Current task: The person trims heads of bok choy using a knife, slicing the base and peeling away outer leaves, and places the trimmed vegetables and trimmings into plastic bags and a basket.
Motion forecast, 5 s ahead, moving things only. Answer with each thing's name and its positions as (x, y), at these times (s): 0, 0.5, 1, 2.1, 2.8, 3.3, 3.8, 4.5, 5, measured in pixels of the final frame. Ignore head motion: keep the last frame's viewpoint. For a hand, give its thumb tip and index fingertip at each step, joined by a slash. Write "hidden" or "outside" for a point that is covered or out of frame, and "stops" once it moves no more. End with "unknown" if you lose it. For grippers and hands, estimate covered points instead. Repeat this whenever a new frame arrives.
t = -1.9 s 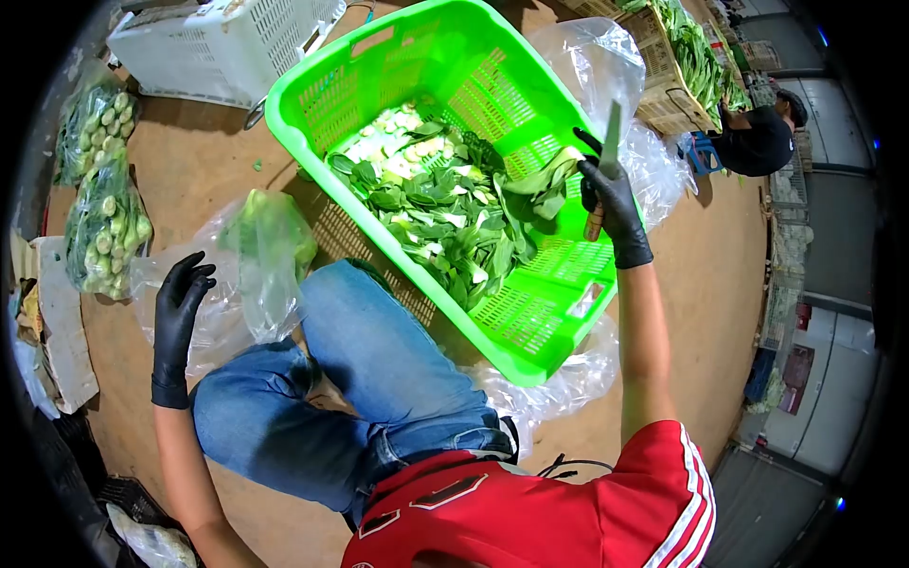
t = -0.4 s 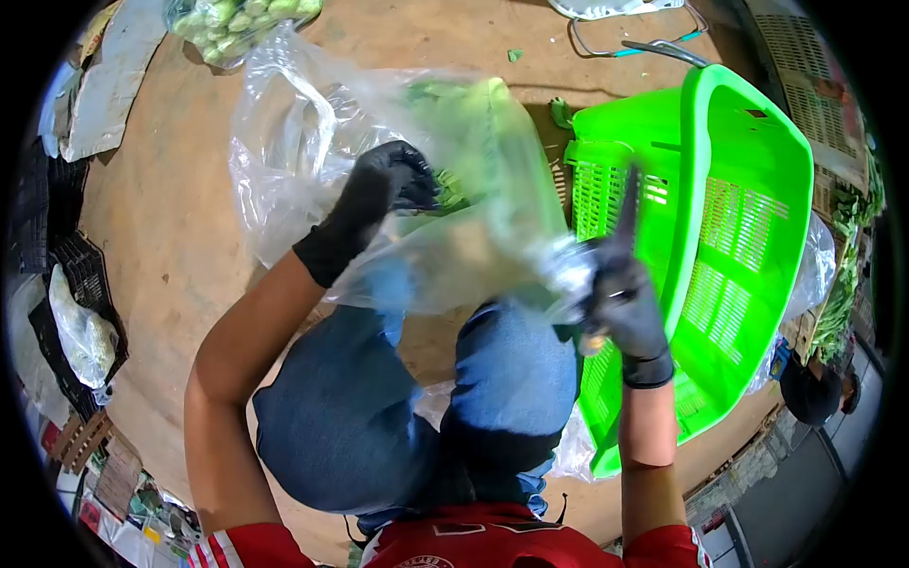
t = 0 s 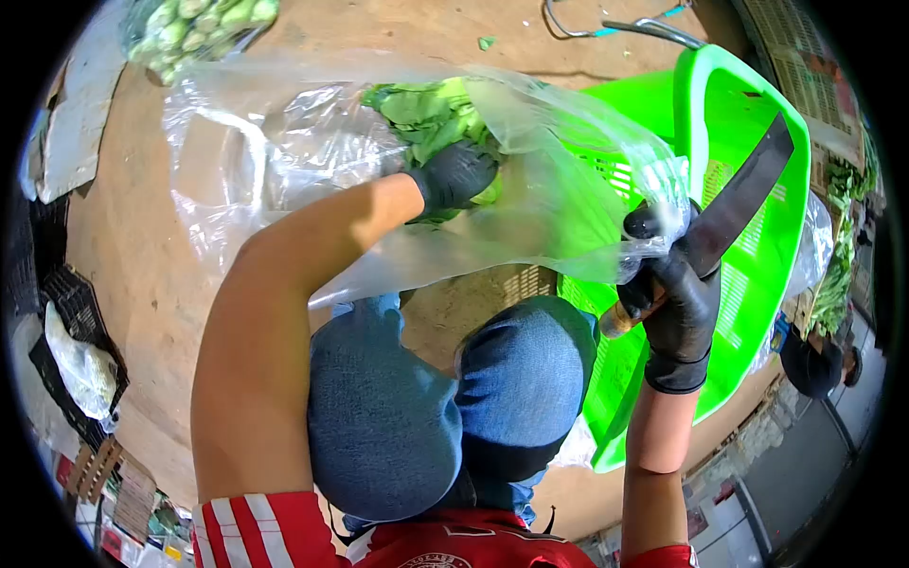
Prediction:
knife with wooden handle: (713, 224) (689, 261) (774, 445) (769, 389) (773, 403) (768, 403) (766, 416) hidden (574, 241)
clear plastic bag: (412, 177) (401, 193) (415, 202) (415, 202) (415, 202) (415, 202) (415, 202) (415, 202) (366, 204)
bok choy head: (462, 177) (389, 203) (768, 471) (720, 459) (742, 433) (726, 428) (719, 451) hidden hidden
left hand: (479, 178)/(483, 169) (398, 223)/(385, 120) (797, 466)/(815, 378) (752, 454)/(746, 417) (779, 406)/(781, 391) (756, 414)/(752, 380) (734, 440)/(746, 403) (787, 279)/(817, 215) (414, 234)/(429, 222)
right hand: (654, 254)/(634, 218) (637, 297)/(623, 276) (781, 437)/(791, 437) (745, 409)/(754, 383) (764, 422)/(756, 383) (756, 424)/(748, 384) (755, 443)/(738, 399) unknown

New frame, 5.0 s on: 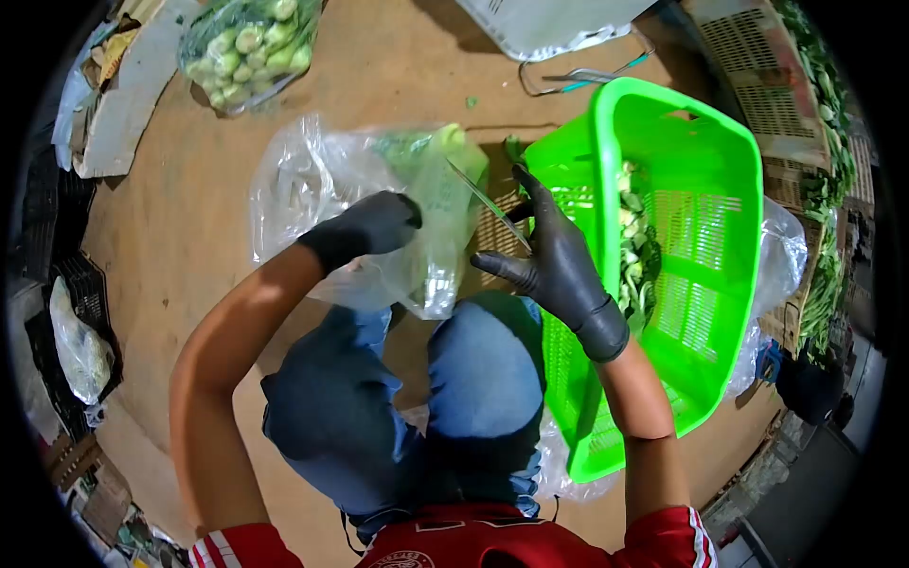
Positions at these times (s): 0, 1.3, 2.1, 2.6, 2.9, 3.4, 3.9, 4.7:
knife with wooden handle: (497, 210) (595, 197) (721, 352) (729, 375) (741, 388) (712, 372) (858, 210) (513, 173)
clear plastic bag: (369, 210) (442, 191) (562, 316) (562, 316) (562, 316) (562, 316) (403, 227) (393, 216)
bok choy head: hidden (454, 225) (697, 403) (671, 415) (674, 412) (663, 425) hidden hidden
left hand: (402, 233)/(413, 227) (467, 259)/(474, 164) (716, 412)/(714, 354) (705, 390)/(698, 352) (720, 365)/(725, 320) (688, 371)/(695, 342) (388, 212)/(397, 206) (411, 229)/(419, 211)
right hand: (480, 260)/(526, 171) (587, 235)/(601, 210) (702, 359)/(697, 351) (716, 407)/(706, 380) (723, 404)/(716, 377) (698, 400)/(690, 368) (856, 201)/(839, 175) (488, 205)/(499, 168)

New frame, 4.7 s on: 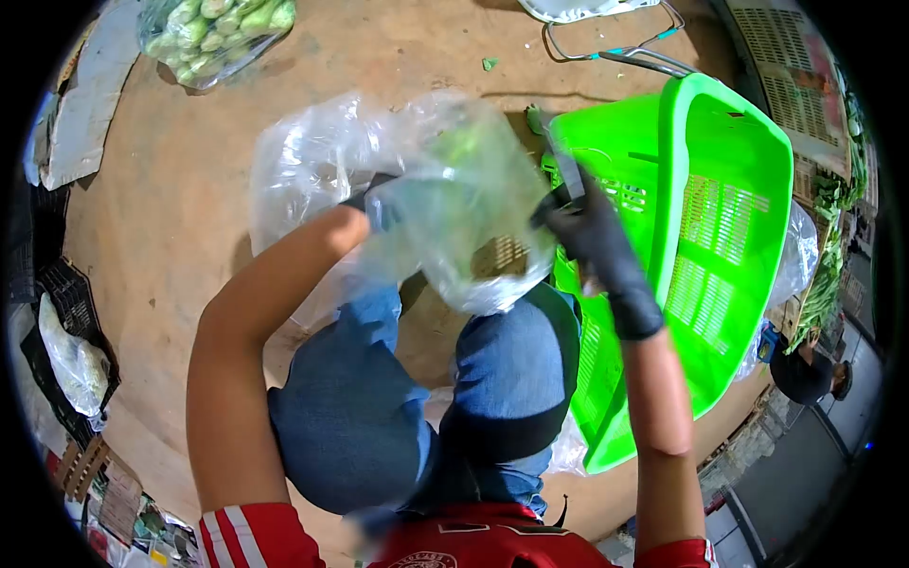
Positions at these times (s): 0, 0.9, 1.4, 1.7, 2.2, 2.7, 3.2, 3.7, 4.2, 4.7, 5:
knife with wooden handle: (568, 173) (668, 183) (753, 420) (754, 405) (754, 387) (754, 375) (763, 384) (747, 390) (756, 401) (720, 391) (712, 387)
clear plastic bag: (405, 206) (463, 255) (681, 273) (695, 307) (670, 299) (642, 315) (633, 271) stops
bok choy head: (457, 163) (415, 231) (769, 376) (738, 408) (723, 404) (727, 402) (724, 401) (717, 386) (717, 417) (716, 394) (711, 400)
left hand: (424, 215)/(431, 193) (463, 331)/(449, 121) (744, 415)/(799, 369) (728, 417)/(772, 390) (710, 416)/(753, 390) (731, 422)/(755, 370) (743, 395)/(752, 365) (785, 372)/(804, 340) (728, 434)/(736, 392) (721, 415)/(741, 368) (713, 420)/(737, 379)
right hand: (537, 212)/(548, 162) (650, 226)/(669, 226) (763, 415)/(762, 412) (709, 360)/(706, 365) (705, 352)/(699, 353) (735, 395)/(739, 369) (745, 409)/(746, 370) (734, 403)/(742, 361) (731, 422)/(751, 389) (722, 394)/(726, 394) (716, 390)/(718, 390)

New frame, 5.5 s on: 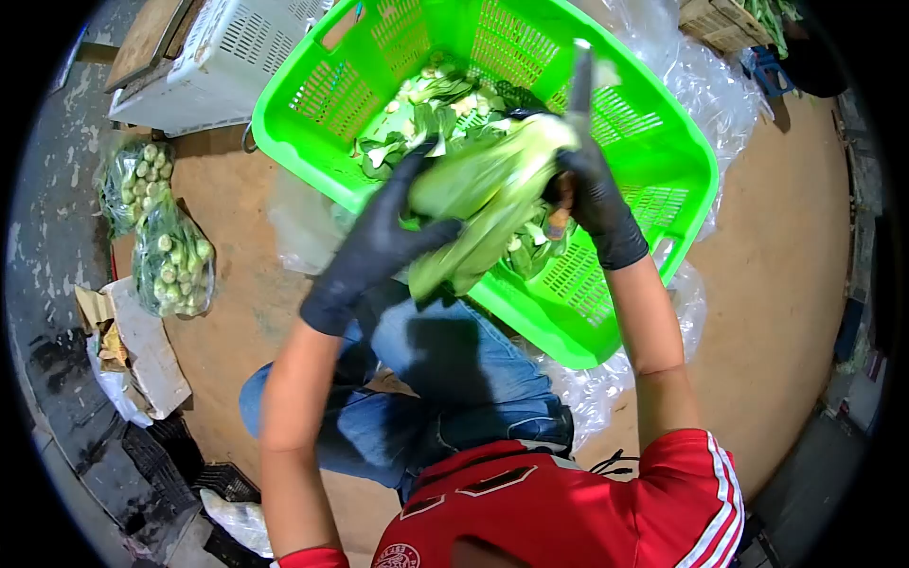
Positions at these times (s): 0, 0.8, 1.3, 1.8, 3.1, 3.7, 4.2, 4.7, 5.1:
knife with wooden handle: (577, 121) (602, 113) (558, 146) (602, 150) hidden hidden hidden hidden (175, 188)
clear plastic bag: (310, 224) (310, 224) (310, 224) (315, 256) (300, 434) (218, 378) (177, 329) stops
bok choy head: (490, 199) (496, 170) (462, 192) (527, 205) hidden hidden hidden hidden hidden
tied bag of bok choy: (172, 258) (172, 258) (172, 258) (172, 258) (172, 258) (172, 258) (174, 254) (153, 260) (184, 240)
left hand: (458, 240)/(432, 146) (321, 284)/(315, 243) (444, 238)/(431, 214) (231, 211)/(233, 202) (308, 495)/(310, 494) (131, 354)/(130, 357) (143, 249)/(143, 251) (127, 249)/(127, 254) (158, 249)/(154, 254)
right hand: (552, 160)/(530, 132) (561, 163)/(559, 107) (496, 212)/(511, 136) (583, 176)/(562, 156) (321, 192)/(314, 167) (320, 172)/(317, 136) (323, 179)/(334, 151) (283, 188)/(291, 167) (189, 206)/(184, 192)

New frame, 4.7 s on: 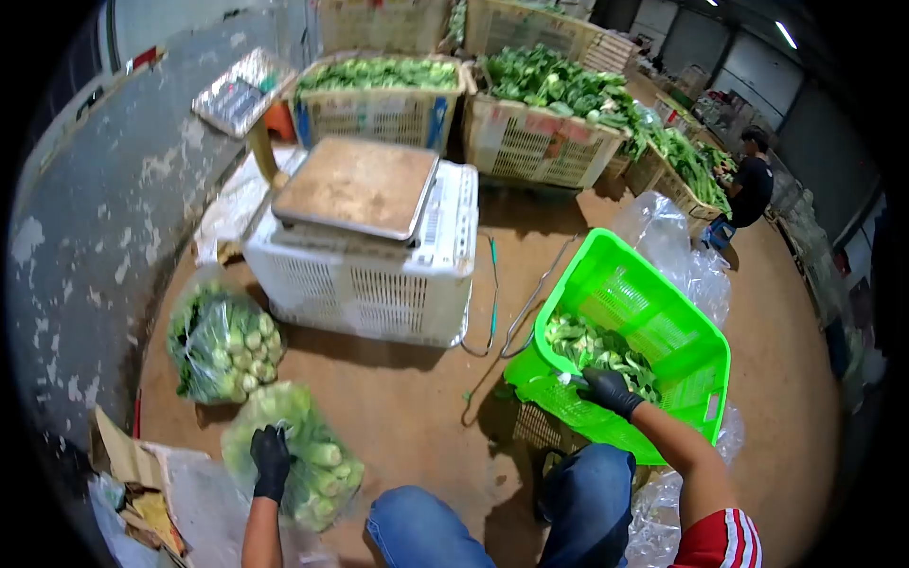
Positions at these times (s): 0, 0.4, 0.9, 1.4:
knife with wooden handle: hidden (545, 381) (415, 448) (424, 446)
tied bag of bok choy: (294, 454) (374, 444) (384, 453) (385, 451)
left hand: (280, 432)/(277, 437) (388, 448)/(381, 453) (426, 507)/(427, 496) (417, 462)/(411, 457)
right hand: (579, 395)/(587, 380) (523, 403)/(510, 390) (422, 471)/(417, 461) (424, 449)/(419, 443)

